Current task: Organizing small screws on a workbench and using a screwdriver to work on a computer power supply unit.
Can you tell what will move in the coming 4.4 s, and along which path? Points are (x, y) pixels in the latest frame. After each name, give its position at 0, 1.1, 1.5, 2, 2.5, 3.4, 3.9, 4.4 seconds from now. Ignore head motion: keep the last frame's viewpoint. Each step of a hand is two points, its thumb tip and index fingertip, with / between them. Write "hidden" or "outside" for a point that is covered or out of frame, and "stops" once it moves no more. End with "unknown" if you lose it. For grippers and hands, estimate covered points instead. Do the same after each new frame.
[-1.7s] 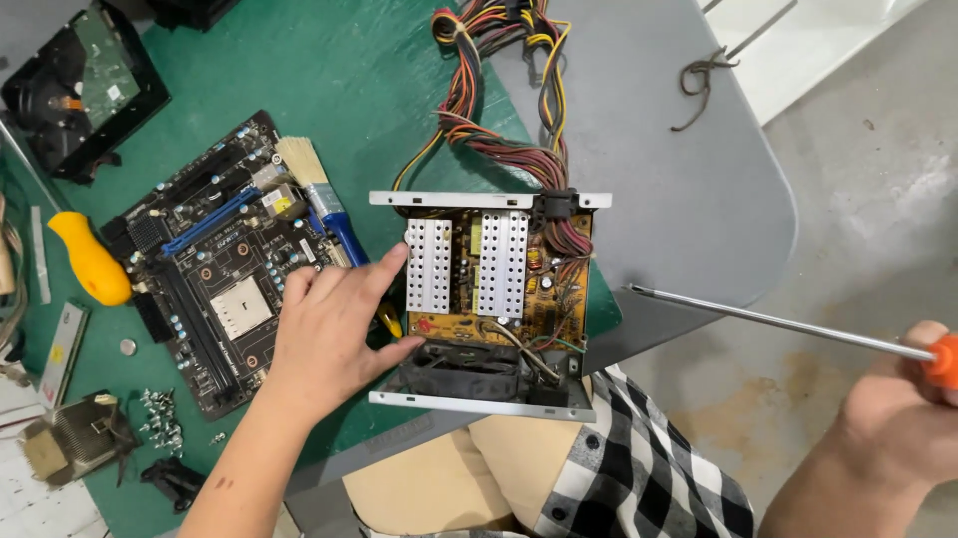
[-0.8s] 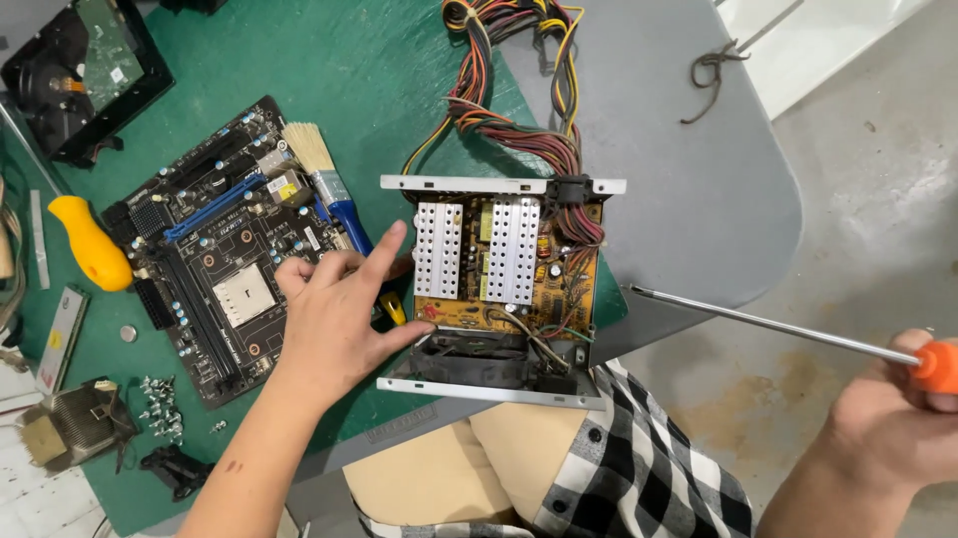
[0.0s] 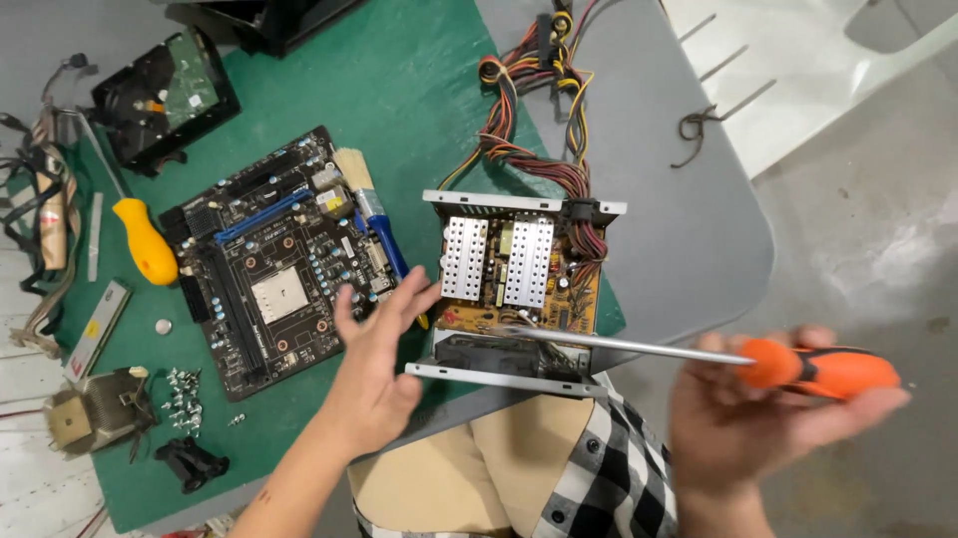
orange-handled screwdriver: (748, 362) (922, 390) (892, 386) (896, 392) (892, 393) (880, 382) (869, 378) (861, 380)
left hand: (405, 383)/(420, 273) (503, 329)/(524, 305) (485, 311)/(515, 273) (480, 296)/(506, 258) (495, 299)/(508, 278) (511, 284)/(527, 264) (511, 295)/(525, 252) (539, 319)/(540, 227)
right hand: (895, 412)/(802, 350) outside outside/(948, 415) outside outside outside outside/(950, 394) outside/(940, 394)

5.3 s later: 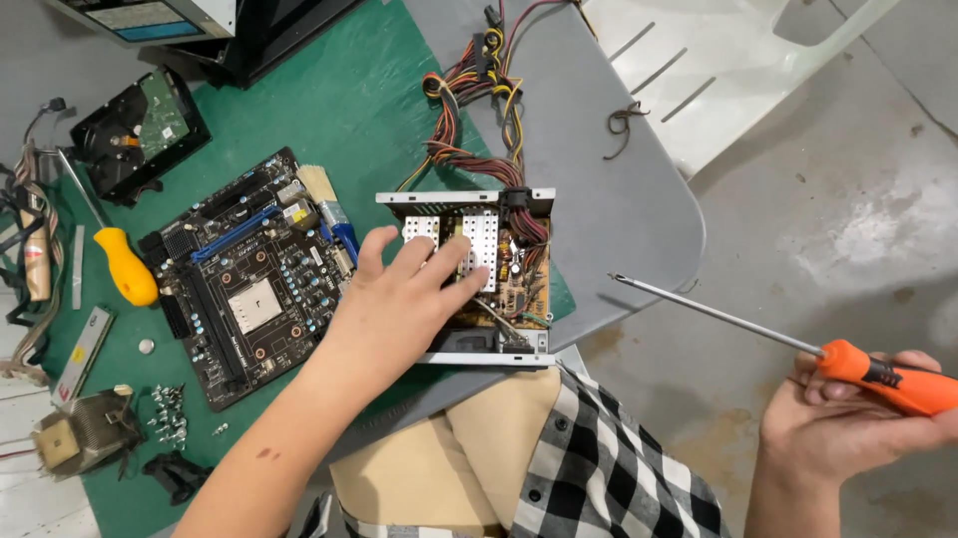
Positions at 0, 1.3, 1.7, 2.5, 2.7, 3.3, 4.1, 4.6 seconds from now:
orange-handled screwdriver: (820, 353) (829, 348) (776, 250) hidden hidden hidden (651, 169) (621, 272)
left hand: (425, 287)/(473, 274) (403, 272)/(405, 246) (343, 330)/(380, 286) (316, 374)/(355, 309) (315, 370)/(351, 310) (320, 375)/(359, 309) (370, 347)/(370, 317) (381, 349)/(402, 331)
right hand: outside/(893, 363) (943, 399)/(888, 363) (849, 327)/(762, 307) (722, 309)/(711, 325) (703, 309)/(713, 327) (709, 303)/(719, 338) (709, 312)/(700, 327) (684, 309)/(664, 259)

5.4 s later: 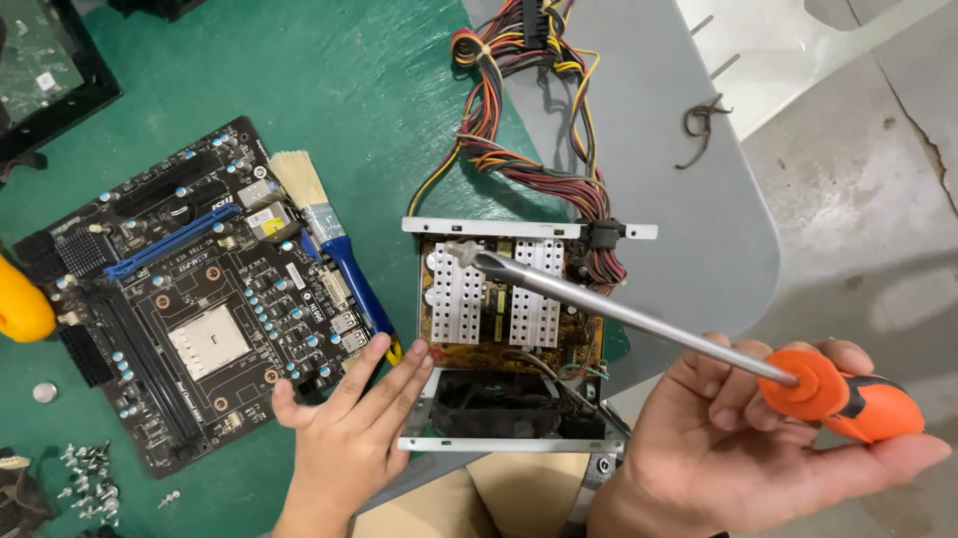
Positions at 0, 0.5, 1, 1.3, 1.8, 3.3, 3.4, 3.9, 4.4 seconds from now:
orange-handled screwdriver: (771, 372) outside outside outside outside (941, 468) (921, 469) (911, 445) outside
left hand: (388, 427)/(425, 360) (445, 414)/(507, 379) (540, 371)/(558, 402) (538, 373)/(552, 389) (547, 372)/(561, 399) (585, 342)/(597, 338) (580, 353)/(581, 360) (565, 349)/(580, 365) (489, 324)/(497, 291)
right hand: (926, 460)/(837, 366) outside outside outside outside outside outside outside outside

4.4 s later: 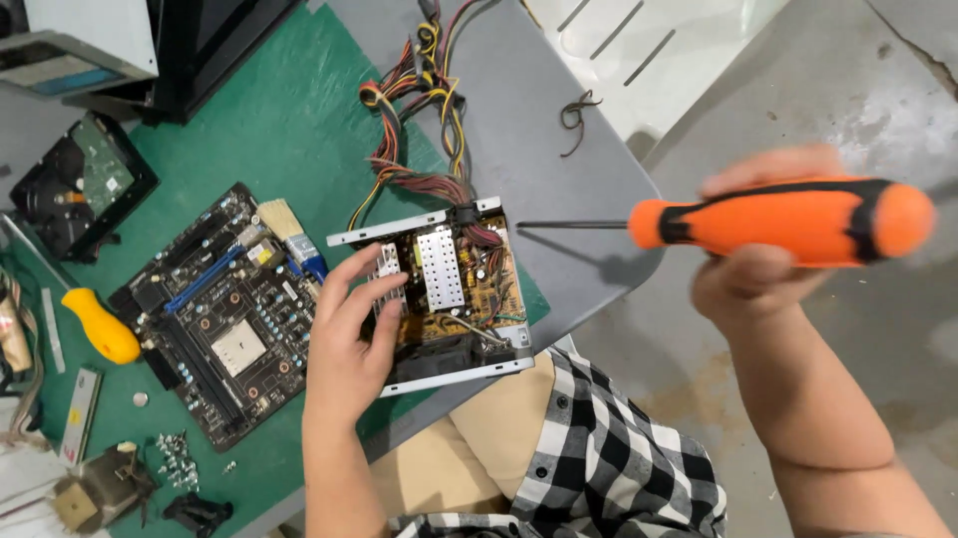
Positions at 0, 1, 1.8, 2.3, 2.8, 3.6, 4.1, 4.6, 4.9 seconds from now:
orange-handled screwdriver: (733, 224) (583, 171) (535, 143) (581, 111) (523, 167) (391, 280) (377, 160) (464, 177) (466, 229)
left hand: (394, 300)/(406, 276) (396, 298)/(406, 275) (395, 297)/(406, 273) (396, 294)/(397, 263) stops
right hand: (780, 264)/(718, 194) (518, 197)/(550, 152) (502, 174)/(493, 93) (492, 133)/(570, 64) (445, 232)/(465, 101) (367, 306)/(346, 259) (320, 123)/(315, 116) (397, 108)/(408, 121) (409, 154)/(445, 160)

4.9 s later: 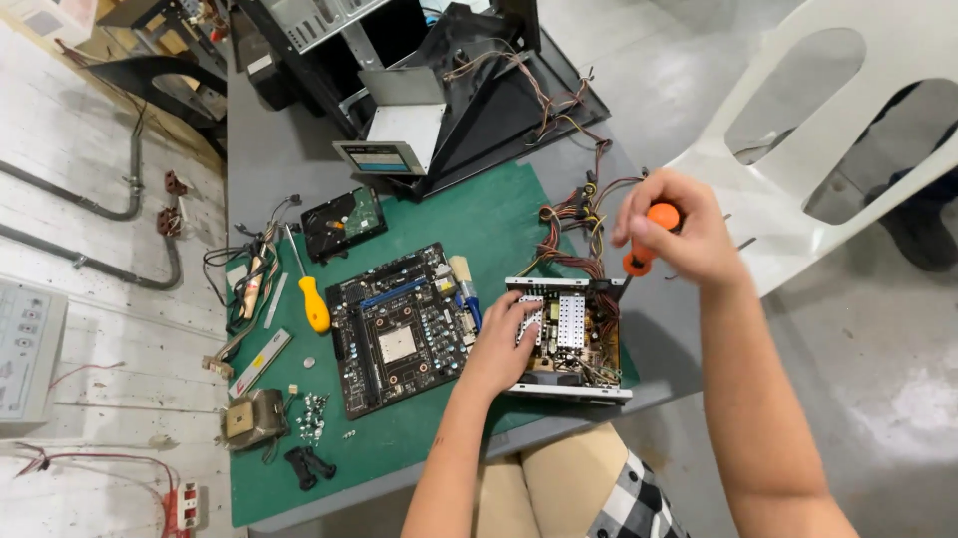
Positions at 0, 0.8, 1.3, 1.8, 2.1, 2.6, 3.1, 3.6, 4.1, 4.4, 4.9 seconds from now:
orange-handled screwdriver: (642, 254) (633, 249) (634, 243) (658, 238) (658, 243) (690, 208) (650, 237) (676, 237) (667, 230) (639, 237) (650, 229)
right hand: (629, 211)/(640, 221) (622, 209)/(622, 211) (623, 202)/(624, 199) (667, 177)/(674, 192) (643, 200)/(647, 209) (677, 183)/(665, 193) (625, 206)/(617, 221) (663, 208)/(646, 211) (648, 200)/(629, 201) (608, 231)/(610, 225) (620, 212)/(626, 210)

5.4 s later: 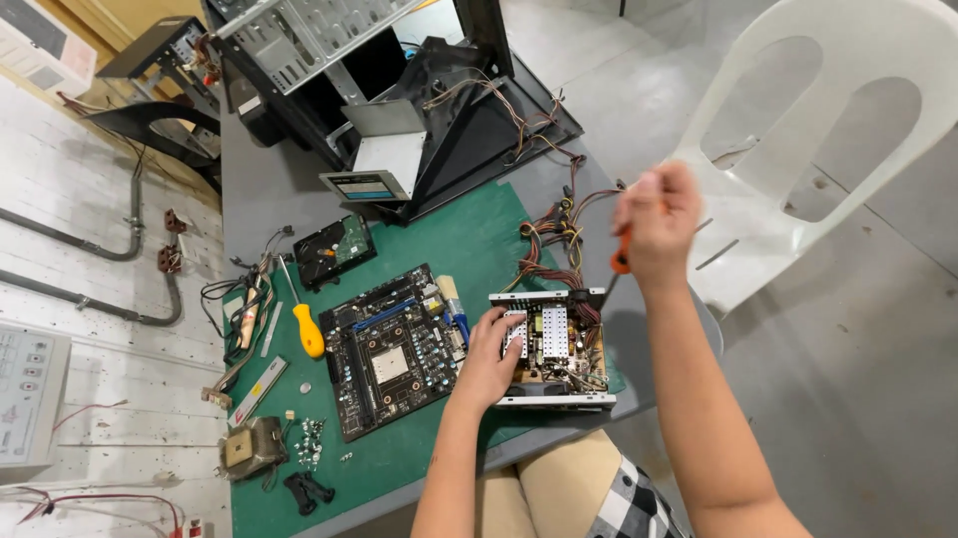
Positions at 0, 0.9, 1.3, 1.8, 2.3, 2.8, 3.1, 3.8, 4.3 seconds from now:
orange-handled screwdriver: (623, 254) (614, 256) (630, 256) (600, 213) (616, 248) (651, 249) (594, 224) (657, 249) (649, 255)
right hand: (645, 177)/(637, 192) (607, 222)/(605, 223) (651, 192)/(651, 202) (575, 197)/(582, 206) (603, 214)/(613, 213) (619, 260)/(624, 268) (572, 205)/(573, 222) (650, 197)/(666, 195) (699, 214)/(664, 193)

